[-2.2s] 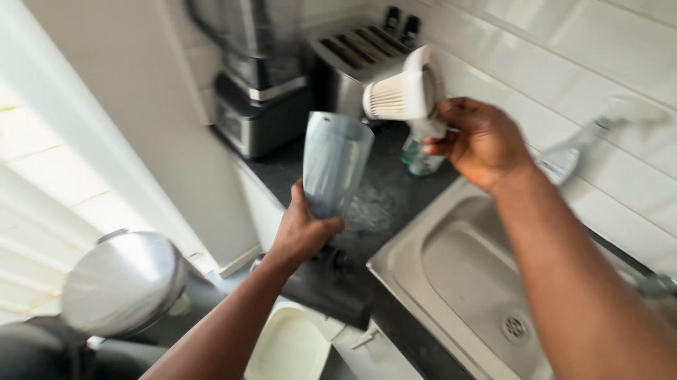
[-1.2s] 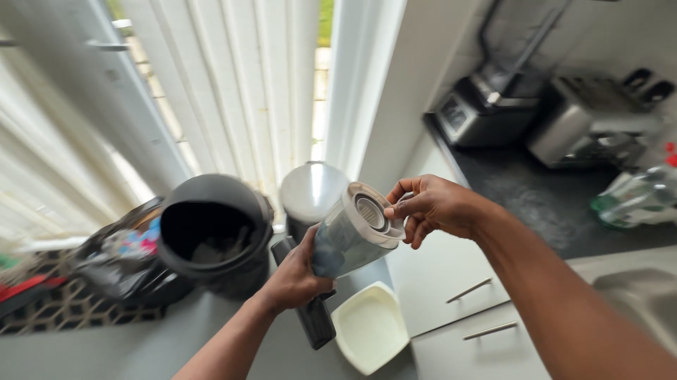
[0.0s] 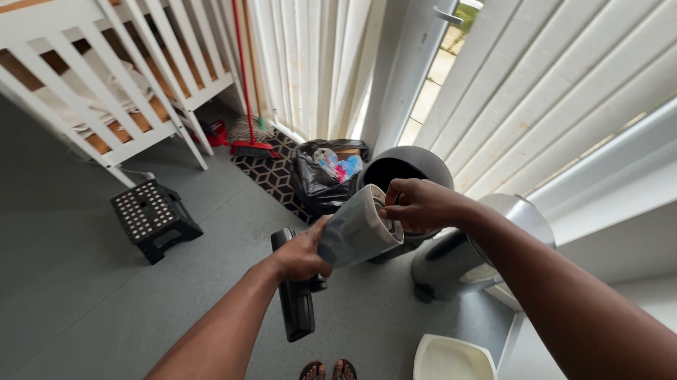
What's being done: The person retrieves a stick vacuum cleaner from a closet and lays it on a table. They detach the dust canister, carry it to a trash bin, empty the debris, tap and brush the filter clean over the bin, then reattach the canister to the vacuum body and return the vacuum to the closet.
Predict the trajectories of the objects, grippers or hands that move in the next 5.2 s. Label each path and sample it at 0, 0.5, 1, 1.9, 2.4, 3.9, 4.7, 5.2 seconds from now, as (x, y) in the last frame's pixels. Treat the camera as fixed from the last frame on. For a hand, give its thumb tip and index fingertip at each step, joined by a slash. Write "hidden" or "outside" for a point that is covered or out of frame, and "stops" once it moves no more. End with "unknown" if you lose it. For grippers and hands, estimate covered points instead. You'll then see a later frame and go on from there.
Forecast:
translucent dust canister with black floor head: (354, 231) (325, 226) (277, 228) outside outside outside (16, 1) (19, 7)
white pleated cone filter: (381, 214) (346, 208) (288, 205) hidden hidden hidden hidden hidden
left hand: (326, 274)/(340, 215) (301, 274)/(310, 210) (256, 282)/(255, 213) outside outside outside outside outside
right hand: (384, 213)/(390, 207) (348, 224)/(333, 194) (285, 216)/(267, 197) outside outside outside outside/(38, 10) outside/(41, 15)

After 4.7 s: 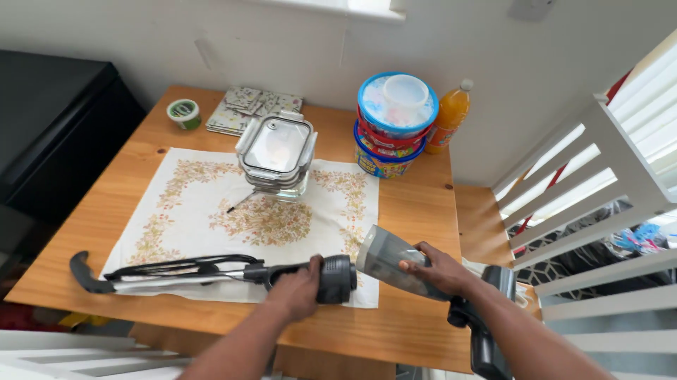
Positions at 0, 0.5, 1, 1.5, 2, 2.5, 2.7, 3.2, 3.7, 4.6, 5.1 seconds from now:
translucent dust canister with black floor head: (395, 262) (379, 264) (373, 259) (372, 258) (373, 261) (370, 263) (370, 266) (375, 270) (379, 270) (372, 264) (370, 263)
black stick vacuum body with handle and cord: (307, 279) (305, 255) (303, 252) (301, 253) (303, 251) (303, 255) (301, 260) stops
left hand: (310, 299)/(314, 258) (315, 278)/(321, 238) (313, 274)/(320, 236) (312, 274)/(320, 238) (313, 276)/(322, 239) (312, 281)/(322, 243) (315, 284)/(321, 247) (318, 289)/(326, 250) (320, 286)/(327, 249) (324, 286)/(332, 242) (326, 290)/(339, 240)
right hand: (402, 267)/(411, 254) (387, 267)/(391, 255) (381, 267)/(379, 241) (383, 283)/(372, 237) (390, 284)/(373, 238) (388, 288)/(369, 241) (393, 289)/(372, 243) (396, 294)/(375, 246) (396, 296)/(377, 245) (381, 292)/(370, 241) (370, 291)/(365, 238)

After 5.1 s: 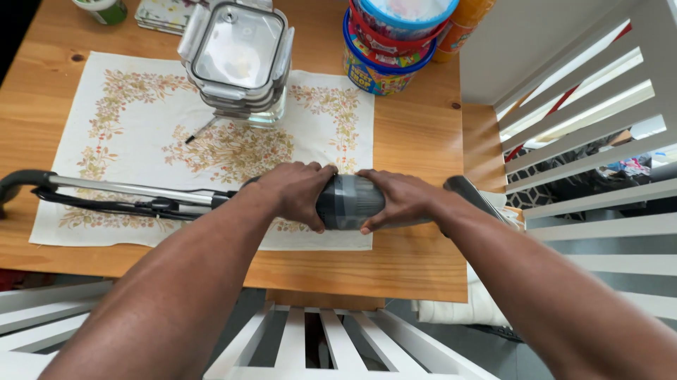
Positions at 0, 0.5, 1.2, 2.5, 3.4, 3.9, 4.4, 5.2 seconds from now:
translucent dust canister with black floor head: (366, 202) (387, 192) (377, 205) (374, 201) (376, 216) (370, 221) (370, 187) hidden
black stick vacuum body with handle and cord: (291, 202) (287, 202) (292, 206) (297, 204) (302, 220) (301, 223) (265, 192) hidden
left hand: (316, 235)/(329, 176) (306, 234)/(315, 172) (300, 226)/(318, 184) (316, 231)/(326, 187) (327, 250)/(329, 192) (323, 256)/(327, 199) (293, 241)/(277, 169) unknown
right hand: (366, 233)/(360, 172) (379, 220)/(384, 165) (372, 219)/(363, 178) (371, 227)/(354, 172) (375, 249)/(350, 182) (372, 257)/(350, 181) (325, 238)/(307, 139) unknown

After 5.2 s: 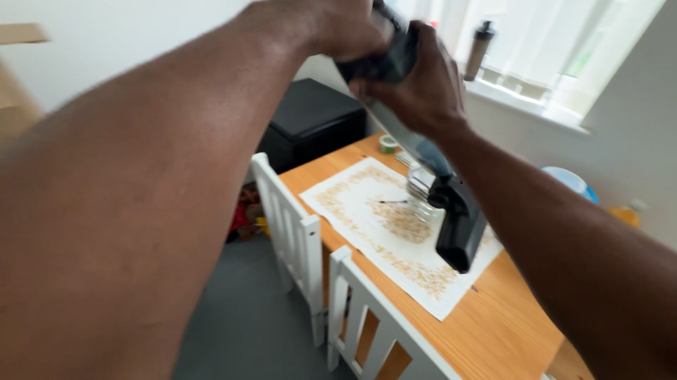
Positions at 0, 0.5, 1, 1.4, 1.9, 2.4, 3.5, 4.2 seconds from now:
translucent dust canister with black floor head: (407, 132) outside outside outside outside outside outside hidden
black stick vacuum body with handle and cord: (372, 51) (189, 239) outside outside outside hidden outside hidden
left hand: (375, 46)/(362, 27) (258, 264)/(107, 228) outside outside unknown
right hand: (338, 91)/(405, 12) (204, 362)/(280, 269) outside outside outside outside outside unknown

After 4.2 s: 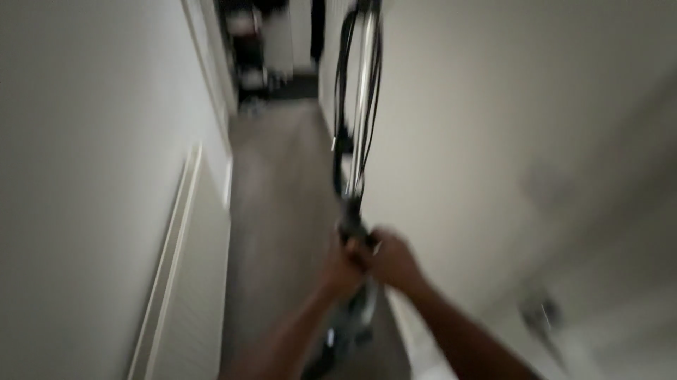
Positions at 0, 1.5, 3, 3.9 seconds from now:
translucent dust canister with black floor head: (357, 306) (288, 57) hidden hidden
black stick vacuum body with handle and cord: (353, 239) (286, 36) (277, 21) (266, 28)
left hand: (375, 256)/(351, 226) (289, 38)/(283, 33) (278, 21)/(276, 21) (270, 25)/(268, 29)
right hand: (349, 240)/(371, 242) (286, 40)/(291, 44) (281, 25)/(281, 25) (267, 32)/(264, 32)

